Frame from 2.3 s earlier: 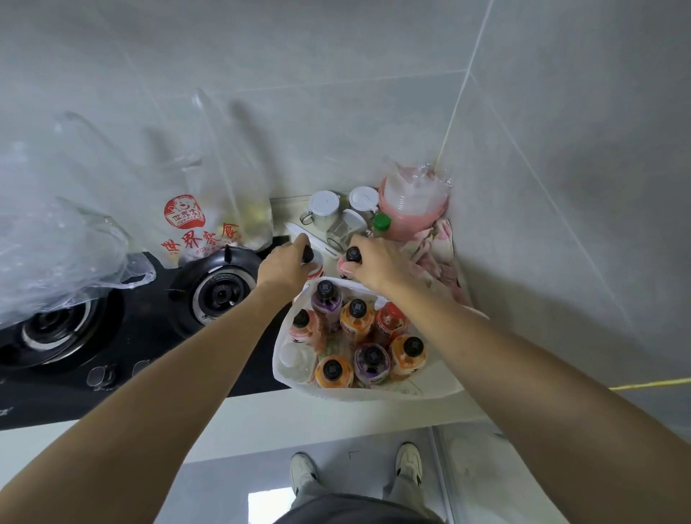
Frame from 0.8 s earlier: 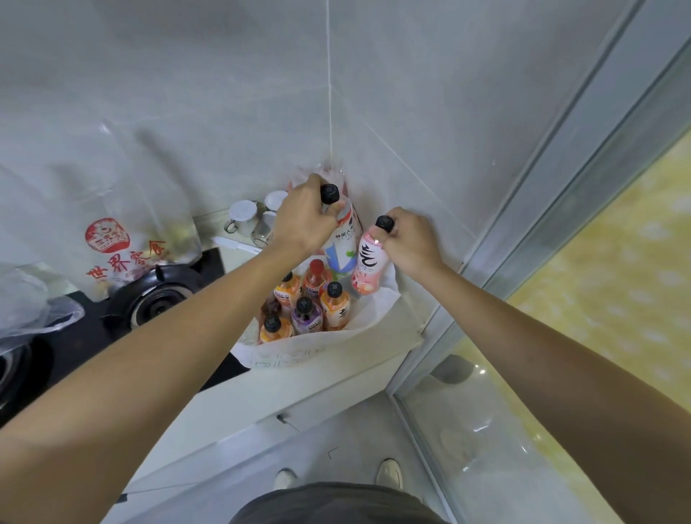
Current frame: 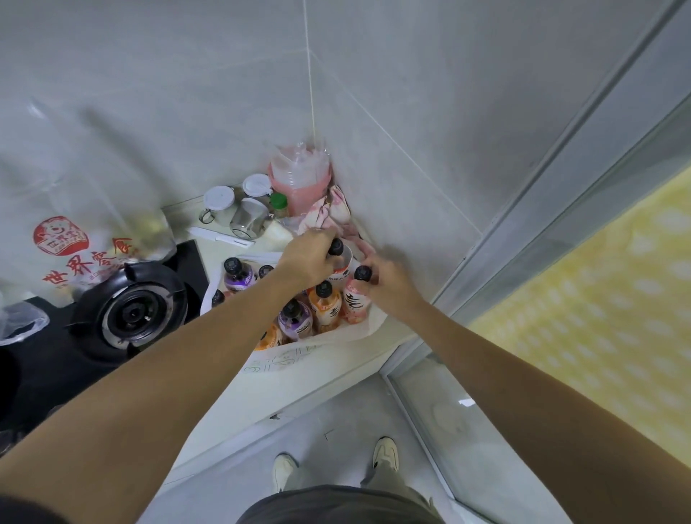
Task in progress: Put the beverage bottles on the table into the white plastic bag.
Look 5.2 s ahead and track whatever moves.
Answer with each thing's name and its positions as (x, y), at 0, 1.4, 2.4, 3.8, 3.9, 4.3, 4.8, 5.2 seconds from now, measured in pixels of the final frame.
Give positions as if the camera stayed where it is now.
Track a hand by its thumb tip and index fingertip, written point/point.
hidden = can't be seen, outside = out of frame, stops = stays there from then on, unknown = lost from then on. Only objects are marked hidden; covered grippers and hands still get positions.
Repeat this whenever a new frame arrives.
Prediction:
white and blue labeled bottle with black cap: (339, 261) (345, 259) hidden (328, 276) stops
left hand: (338, 259)/(331, 247) (365, 298)/(361, 286) (366, 302)/(361, 289) (295, 295)/(285, 274) (262, 303)/(252, 288) (211, 305)/(208, 322) (194, 333)/(195, 332) (182, 348)/(184, 344)
right hand: (354, 287)/(363, 285) (393, 304)/(386, 298) (374, 306)/(385, 315) (346, 260)/(341, 248) (339, 261)/(334, 251) (333, 265)/(324, 258) stops

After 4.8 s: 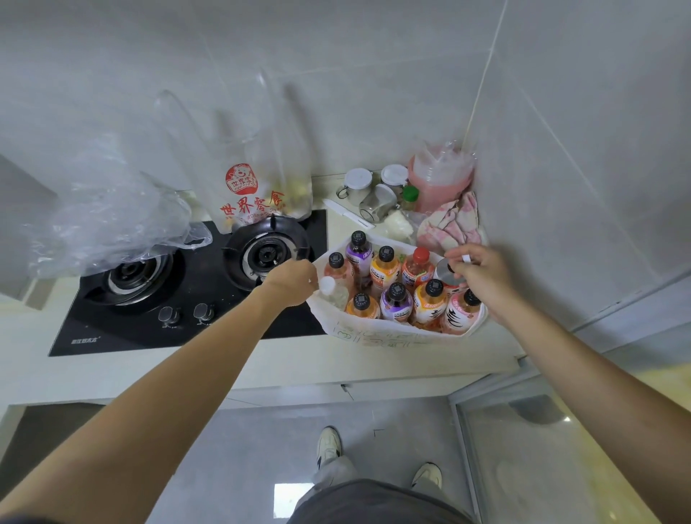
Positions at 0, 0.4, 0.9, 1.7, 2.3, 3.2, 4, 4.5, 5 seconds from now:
pink drink bottle with black cap: (461, 311) (461, 311) (461, 311) (461, 311) (461, 311) (461, 311) (414, 228) (391, 188) (385, 179)
white plastic bag with green print: (395, 297) (396, 297) (395, 298) (395, 294) (394, 295) (394, 282) (380, 241) (363, 197) (358, 186)
left hand: (312, 283)/(311, 283) (299, 292)/(301, 289) (309, 303)/(309, 300) (296, 285)/(296, 280) (309, 297)/(304, 302) (325, 184)/(333, 182) (304, 106)/(320, 93) (307, 59)/(314, 49) (308, 76)/(315, 70)
right hand: (453, 264)/(446, 254) (454, 265)/(446, 255) (456, 266)/(447, 258) (458, 265)/(451, 255) (456, 266)/(450, 256) (498, 227)/(490, 214) (457, 145)/(441, 124) (424, 97)/(404, 73) (421, 108)/(404, 88)

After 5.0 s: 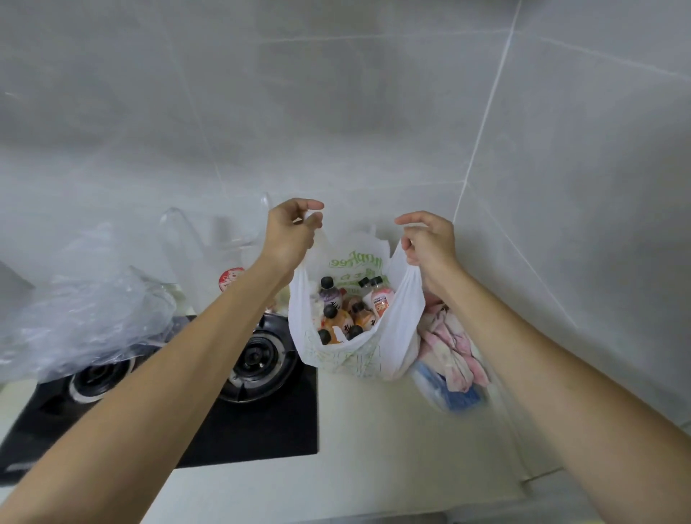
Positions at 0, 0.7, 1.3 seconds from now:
white plastic bag with green print: (356, 311) (356, 328) (353, 329)
left hand: (313, 215)/(320, 210) (315, 249)/(326, 242) (319, 262)/(321, 250)
right hand: (414, 243)/(398, 227) (387, 266)/(382, 258) (382, 267)/(381, 259)

